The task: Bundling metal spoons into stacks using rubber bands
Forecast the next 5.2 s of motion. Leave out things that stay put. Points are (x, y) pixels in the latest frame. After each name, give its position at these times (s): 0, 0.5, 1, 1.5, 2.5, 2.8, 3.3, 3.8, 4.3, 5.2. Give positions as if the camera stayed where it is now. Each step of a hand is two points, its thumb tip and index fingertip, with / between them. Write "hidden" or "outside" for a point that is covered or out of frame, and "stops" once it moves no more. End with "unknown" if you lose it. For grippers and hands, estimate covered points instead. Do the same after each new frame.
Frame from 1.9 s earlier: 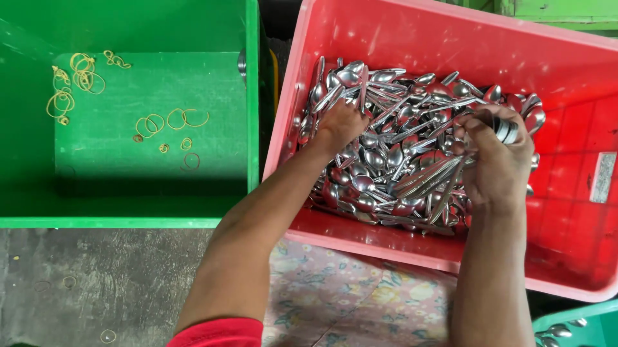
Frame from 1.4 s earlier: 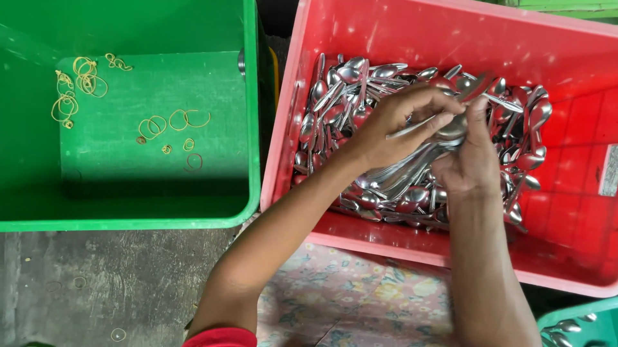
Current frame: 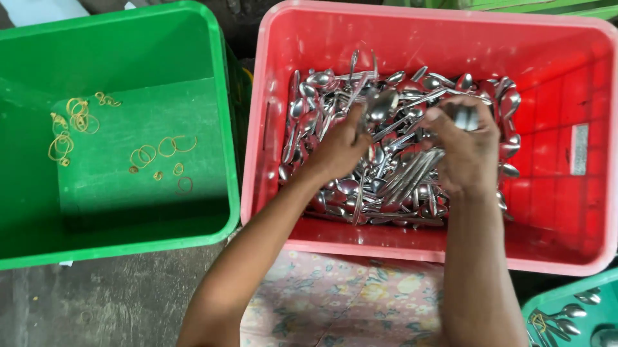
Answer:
stack of metal spoons: (433, 154) (426, 147) (460, 151) (473, 149) (447, 147) (459, 160) (465, 156) (433, 168) (462, 161) (443, 158)
left hand: (365, 139)/(367, 110) (396, 150)/(404, 134) (401, 163)/(404, 151) (364, 132)/(360, 128) (423, 133)/(426, 92) (417, 124)/(412, 123) (352, 129)/(346, 134) (434, 141)/(427, 133) (384, 150)/(368, 139) (400, 125)/(395, 120)
right hand: (429, 109)/(448, 101) (409, 117)/(438, 97) (478, 122)/(486, 95) (513, 123)/(521, 93) (446, 131)/(465, 109) (482, 127)/(494, 114) (477, 119)/(498, 105) (435, 154)/(446, 125) (495, 123)/(508, 111) (428, 135)/(449, 118)

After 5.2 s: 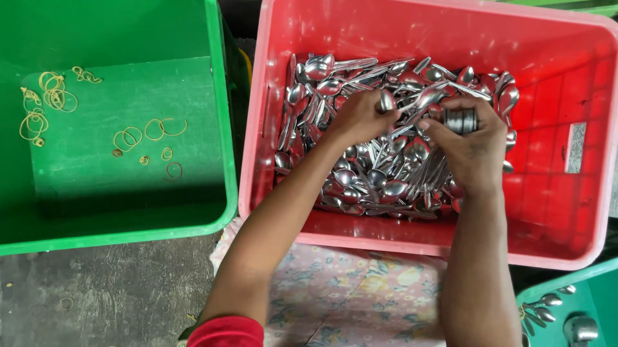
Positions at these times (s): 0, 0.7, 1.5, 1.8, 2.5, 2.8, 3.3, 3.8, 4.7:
stack of metal spoons: (439, 149) (465, 141) (429, 142) (463, 145) (457, 159) (447, 164) (471, 148) (448, 148) (422, 156)
left hand: (397, 116)/(391, 111) (431, 163)/(404, 171) (401, 83)/(411, 121) (342, 142)/(339, 136) (392, 118)/(392, 119) (421, 138)/(420, 133) (398, 150)/(382, 143) (382, 91)/(393, 81) (403, 158)/(398, 157)
right hand: (426, 125)/(447, 109) (508, 104)/(512, 99) (402, 139)/(419, 114) (491, 124)/(508, 89) (447, 137)/(453, 120) (453, 146)/(452, 129) (506, 117)/(514, 93) (463, 112)/(471, 98) (438, 104)/(449, 96)

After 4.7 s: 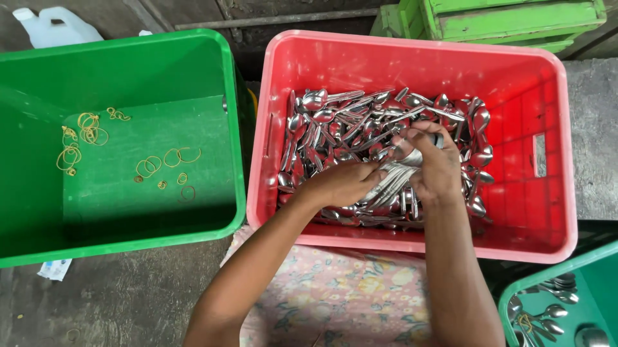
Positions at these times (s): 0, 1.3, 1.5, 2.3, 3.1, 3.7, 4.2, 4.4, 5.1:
stack of metal spoons: (401, 172) (344, 170) (345, 180) (277, 154) (27, 183) (47, 165) (283, 127) (376, 172) (382, 206)
yellow rubber band: (153, 164) (153, 164) (153, 164) (153, 164) (154, 179) (152, 155) (416, 144) (451, 157) (397, 190)
left hand: (383, 173)/(381, 174) (349, 134)/(339, 98) (363, 171)/(369, 160) (244, 188)/(289, 183) (32, 185)/(55, 199) (52, 170)/(72, 189) (290, 128)/(282, 150) (385, 174)/(372, 200) (382, 223)/(366, 237)
right hand: (410, 128)/(419, 122) (329, 178)/(319, 190) (333, 192)/(322, 203) (300, 218)/(300, 212) (151, 170)/(145, 166) (165, 157)/(161, 147) (431, 147)/(429, 150) (456, 164)/(451, 149) (380, 201)/(376, 183)

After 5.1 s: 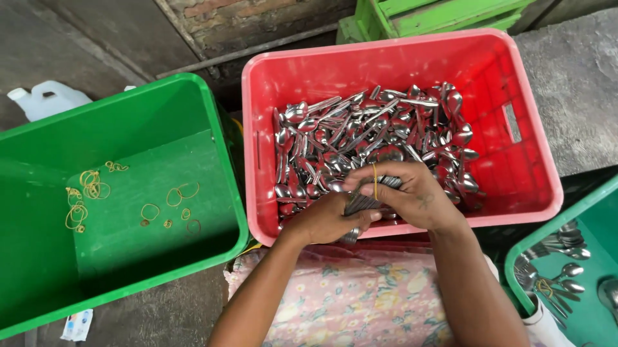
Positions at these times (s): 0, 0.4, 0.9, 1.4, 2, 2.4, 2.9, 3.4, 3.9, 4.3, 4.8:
stack of metal spoons: (365, 200) (368, 193) (383, 234) (291, 162) (370, 222) (302, 166) (327, 170) (363, 213) (332, 198) (327, 201) (327, 182)
yellow rubber band: (375, 181) (387, 165) (381, 224) (380, 204) (377, 206) (332, 184) (364, 177) (363, 210) (337, 206) (343, 211) (367, 182)
left hand: (370, 217)/(358, 234) (368, 219)/(359, 209) (368, 252)/(364, 242) (291, 165)/(310, 175) (361, 233)/(360, 225) (309, 179)/(314, 196) (333, 185)/(333, 186) (353, 227)/(344, 228) (328, 206)/(338, 185) (335, 201)/(338, 195) (334, 195)/(327, 188)
right hand: (361, 195)/(353, 179) (368, 173)/(362, 157) (382, 217)/(354, 216) (452, 228)/(442, 245) (376, 201)/(357, 181) (394, 203)/(376, 213) (401, 159)/(387, 120) (370, 178)/(360, 191) (357, 210)/(353, 221) (370, 204)/(368, 223) (371, 175)/(359, 150)

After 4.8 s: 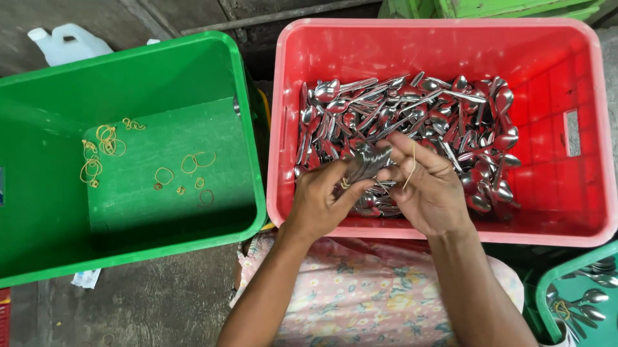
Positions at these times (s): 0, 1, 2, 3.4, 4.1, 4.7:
stack of metal spoons: (364, 169) (396, 189) (194, 155) (229, 108) stops
yellow rubber band: (404, 173) (387, 187) (192, 161) (233, 129) (233, 129) hidden
stack of metal spoons: hidden hidden hidden hidden (442, 113) (473, 132)
left hand: (369, 184)/(361, 176) (385, 190)/(375, 182) (188, 141)/(210, 147) (226, 148)/(213, 141) (340, 130)/(338, 120) (330, 119)/(318, 111)
right hand: (411, 166)/(401, 137) (398, 191)/(393, 175) (345, 253)/(335, 223) (342, 92)/(337, 84) (443, 101)/(447, 77) (507, 112)/(489, 85)

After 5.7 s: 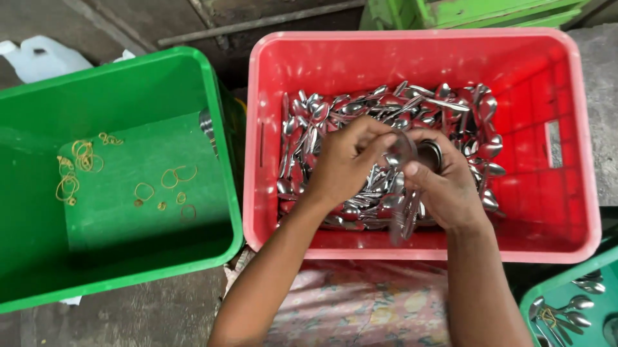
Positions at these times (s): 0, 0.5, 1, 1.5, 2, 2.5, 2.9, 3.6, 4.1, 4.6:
stack of metal spoons: (415, 183) (440, 178) (448, 167) (454, 161) (451, 160) (450, 161) (451, 162) (452, 163) (451, 165) (447, 169)
left hand: (394, 142)/(393, 137) (324, 115)/(298, 116) (330, 108)/(327, 112) (336, 110)/(320, 102) (346, 94)/(345, 100) (322, 105)/(312, 95) (320, 106)/(316, 109) (408, 113)/(396, 117) (320, 106)/(311, 93) (304, 109)/(299, 105)
right hand: (406, 164)/(412, 134) (448, 156)/(450, 131) (439, 139)/(446, 126) (486, 123)/(488, 109) (439, 135)/(452, 118) (466, 133)/(466, 113) (445, 133)/(455, 118) (462, 127)/(465, 111) (452, 139)/(463, 118) (444, 137)/(451, 126)

